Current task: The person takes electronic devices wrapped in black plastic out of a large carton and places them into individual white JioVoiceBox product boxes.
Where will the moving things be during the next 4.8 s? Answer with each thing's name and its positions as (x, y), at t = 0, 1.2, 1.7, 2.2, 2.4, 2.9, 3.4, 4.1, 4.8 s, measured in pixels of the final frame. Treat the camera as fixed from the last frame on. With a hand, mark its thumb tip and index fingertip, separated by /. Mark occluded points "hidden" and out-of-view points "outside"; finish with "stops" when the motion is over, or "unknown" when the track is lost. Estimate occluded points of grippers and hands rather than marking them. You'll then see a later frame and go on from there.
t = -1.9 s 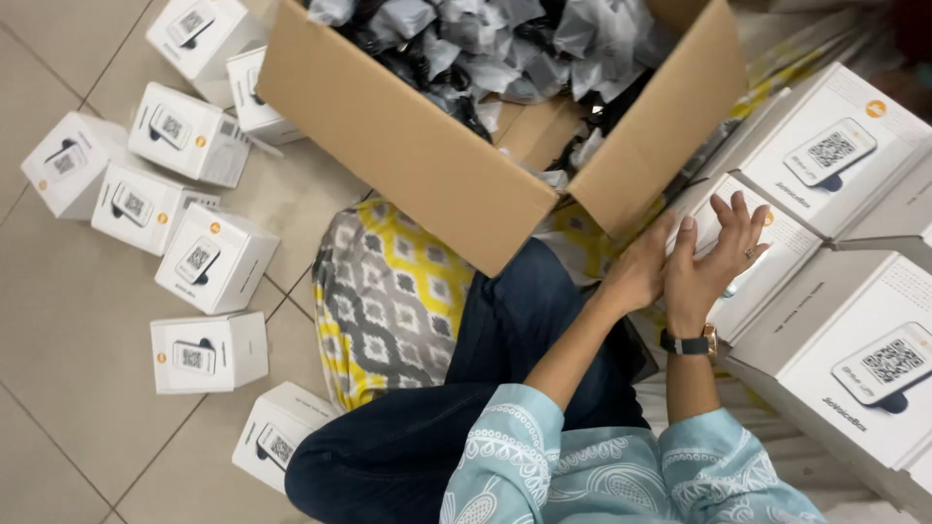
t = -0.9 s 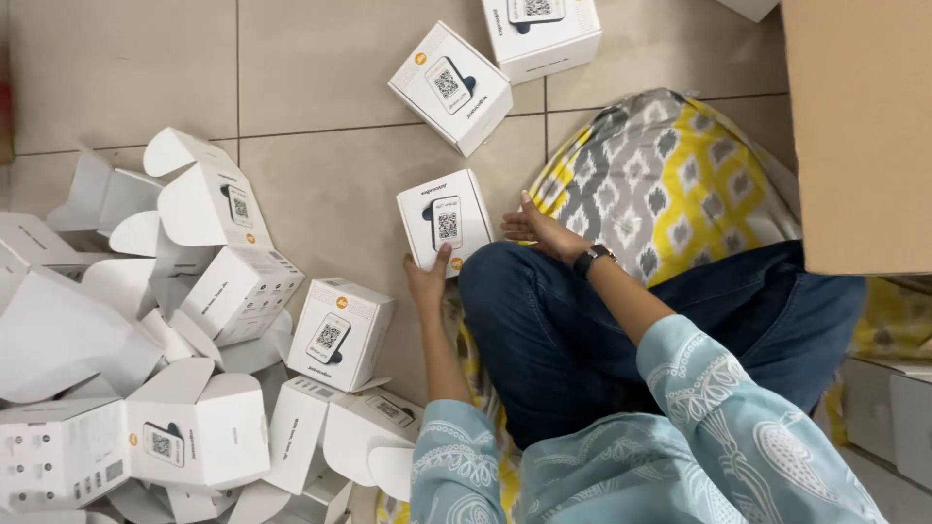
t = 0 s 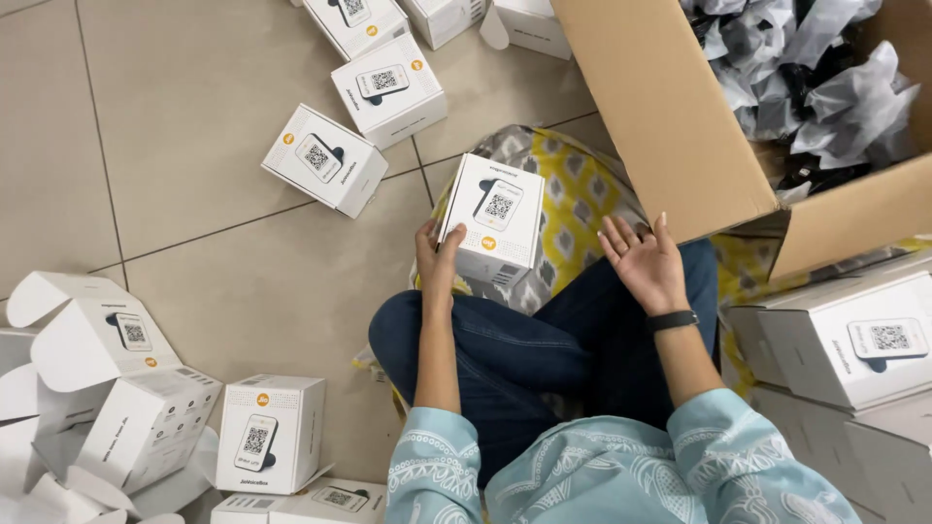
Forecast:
white JioVoiceBox product box: (494, 215) (462, 261) (495, 236) (523, 196) (526, 175) (533, 160) (533, 156) (535, 157) (541, 165)
white JioVoiceBox product box: (529, 26) (529, 26) (529, 26) (529, 26) (529, 26) (556, 12) (563, 1) (594, 16) outside
large brown cardboard carton: (765, 116) (778, 109) (785, 110) (734, 124) stops
left hand: (460, 228)/(435, 219) (417, 267)/(395, 259) (452, 245)/(432, 242) (493, 227)/(473, 228) (498, 217)/(482, 224) (509, 207)/(494, 213) (508, 205)/(494, 212) (510, 204)/(495, 206) (515, 213)/(498, 216)
right hand: (665, 217)/(631, 210) (762, 158)/(701, 172) (731, 146)/(722, 155) (573, 96)/(582, 95) (564, 74)/(587, 66) (567, 35)/(592, 32) (547, 6)/outside (578, 4)/(588, 32) (484, 55)/(485, 36)

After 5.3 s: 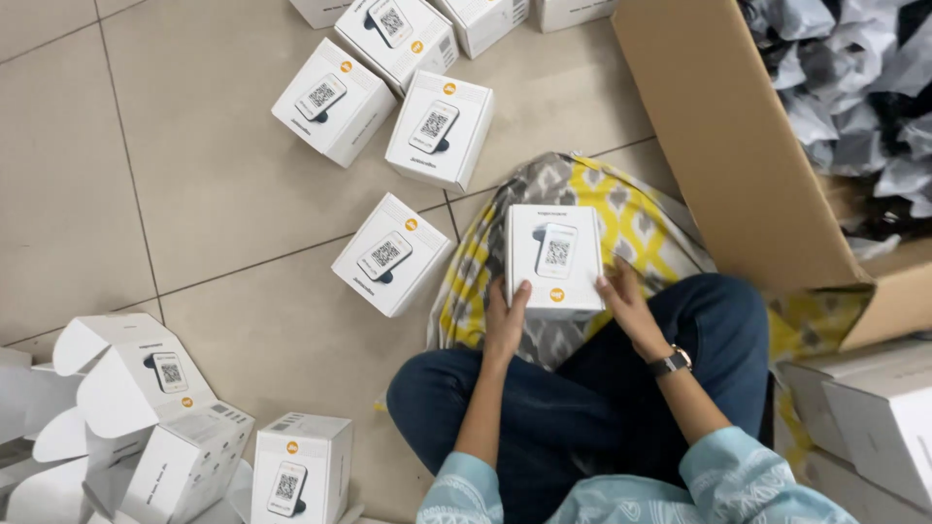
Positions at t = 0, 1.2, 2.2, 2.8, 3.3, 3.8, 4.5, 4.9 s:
white JioVoiceBox product box: (553, 259) (563, 276) (541, 259) (544, 256) (537, 255) (549, 243) (549, 273) (532, 254)
left hand: (526, 283)/(504, 276) (512, 281)/(493, 251) (513, 289)/(492, 266) (514, 292)/(509, 292) (504, 297)/(511, 301) (557, 309)/(582, 305) (553, 325)/(567, 315) (547, 249)/(534, 222)
right hand: (604, 276)/(614, 255) (647, 271)/(595, 262) (581, 285)/(566, 283) (589, 279)/(571, 286) (590, 278)/(563, 291) (556, 322)/(549, 314) (553, 322)/(552, 317) (544, 324)/(549, 283)

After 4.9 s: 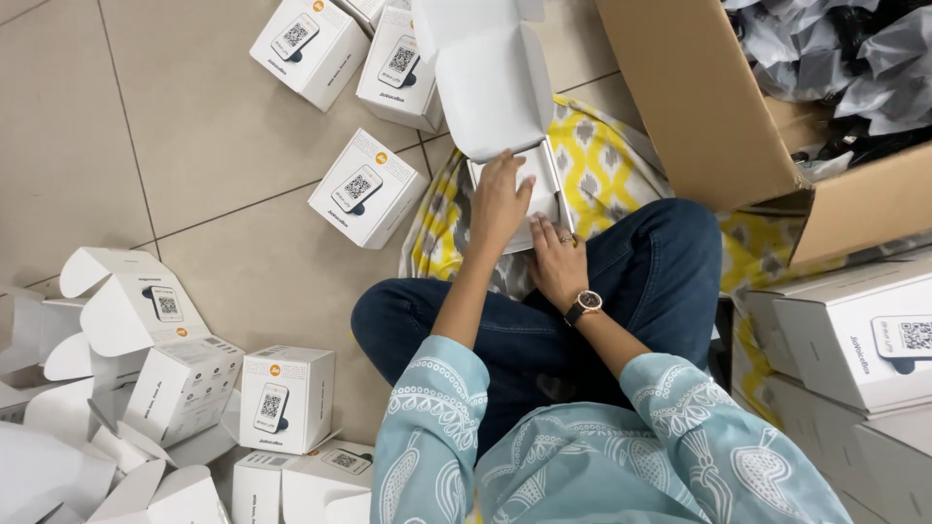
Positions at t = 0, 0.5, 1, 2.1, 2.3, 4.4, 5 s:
white JioVoiceBox product box: (517, 189) (521, 185) (519, 184) (517, 187) (519, 184) (510, 222) (510, 222)
large brown cardboard carton: (786, 109) (786, 109) (786, 109) (786, 109) (786, 109) (830, 54) (861, 41)
left hand: (531, 182)/(518, 156) (514, 191)/(527, 144) (512, 195)/(523, 143) (528, 222)/(525, 219) (530, 223)/(524, 216) (802, 169)/(797, 156) (812, 152)/(797, 146)
right hand: (530, 261)/(534, 218) (531, 253)/(536, 225) (530, 253)/(534, 229) stops

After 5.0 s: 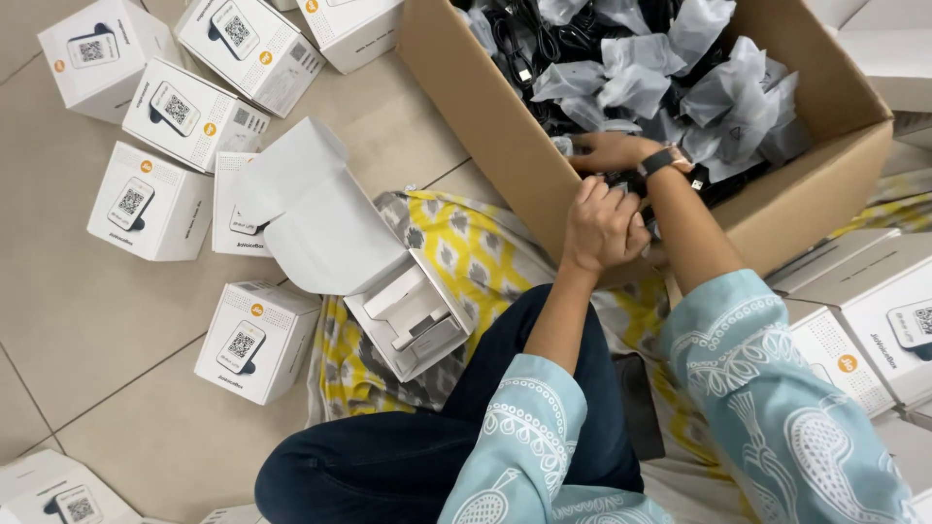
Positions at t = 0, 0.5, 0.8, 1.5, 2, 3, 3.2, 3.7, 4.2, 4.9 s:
white JioVoiceBox product box: (405, 310) (405, 310) (405, 310) (405, 310) (405, 310) (393, 327) (398, 323) (395, 327) stops
large brown cardboard carton: (648, 116) (657, 120) (658, 121) (660, 123) (650, 125) (607, 234) stops
coiled black cable: hidden hidden hidden (631, 88) (653, 111) (404, 324) (414, 323) (410, 312) stops
plastic-wrapped adapter: hidden hidden hidden (657, 92) (685, 102) (457, 351) (458, 352) (463, 353) (450, 350) (432, 365)
left hand: (644, 215)/(633, 207) (648, 217)/(637, 210) (646, 214)/(638, 204) (645, 212)/(636, 202) (645, 215)/(633, 213) (391, 356)/(376, 335) (410, 355)/(397, 345) (417, 350)/(393, 323) (430, 365)/(418, 343) (398, 355)/(408, 340)
right hand: (565, 157)/(578, 149) (602, 145)/(626, 101) (601, 184)/(621, 126) (623, 105)/(635, 85) (663, 94)/(656, 93) (454, 323)/(448, 317) (452, 330)/(448, 324) (462, 324)/(455, 321) (463, 329)/(453, 315) (448, 354)/(439, 345)

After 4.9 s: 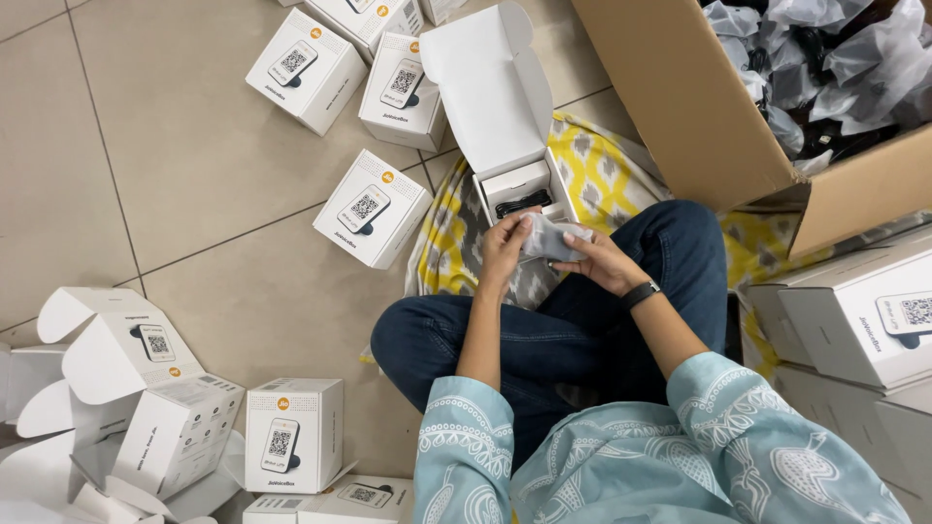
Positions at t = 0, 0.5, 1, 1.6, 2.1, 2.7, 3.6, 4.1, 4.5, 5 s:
plastic-wrapped adapter: (552, 240) (544, 237) (554, 222) (556, 227) (544, 219) (534, 221) (539, 206) (535, 203) (533, 200) (527, 200)
left hand: (529, 218)/(537, 210) (516, 217)/(513, 200) (559, 236)/(537, 201) (576, 258)/(539, 213) (556, 250)/(523, 198) (543, 233)/(515, 207) (537, 220)/(524, 189) (533, 217)/(515, 189) (527, 215)/(510, 189) (533, 241)/(527, 237)
right hand: (570, 232)/(555, 230) (562, 235)/(545, 229) (564, 225)/(558, 212) (553, 223)/(555, 202) (538, 228)/(544, 193) (551, 227)/(561, 199) (565, 243)/(564, 215) (564, 246)/(562, 212) (562, 245)/(560, 209) (557, 250)/(560, 211)

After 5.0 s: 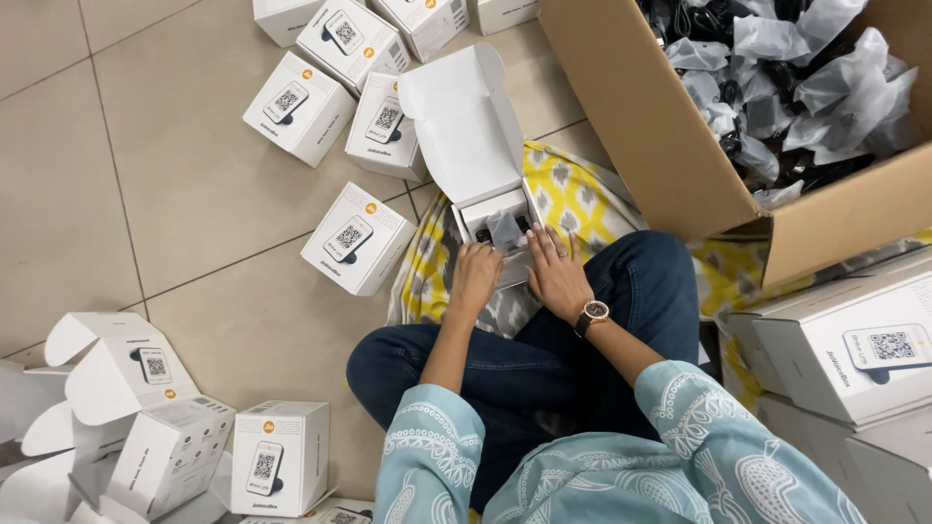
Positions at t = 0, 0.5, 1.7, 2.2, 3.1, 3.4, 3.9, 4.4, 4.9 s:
left hand: (506, 261)/(500, 258) (504, 246)/(496, 247) (499, 225)/(484, 216) (499, 254)/(496, 203) (518, 263)/(500, 212) (510, 260)/(501, 214) (503, 241)/(494, 205) (499, 234)/(500, 196) (508, 232)/(499, 193)
right hand: (529, 270)/(530, 233) (530, 269)/(528, 240) (533, 276)/(527, 262) (521, 275)/(528, 271) (522, 276)/(530, 266) (520, 276)/(526, 259) (523, 274)/(529, 266) (519, 283)/(530, 265) (525, 284)/(534, 273)

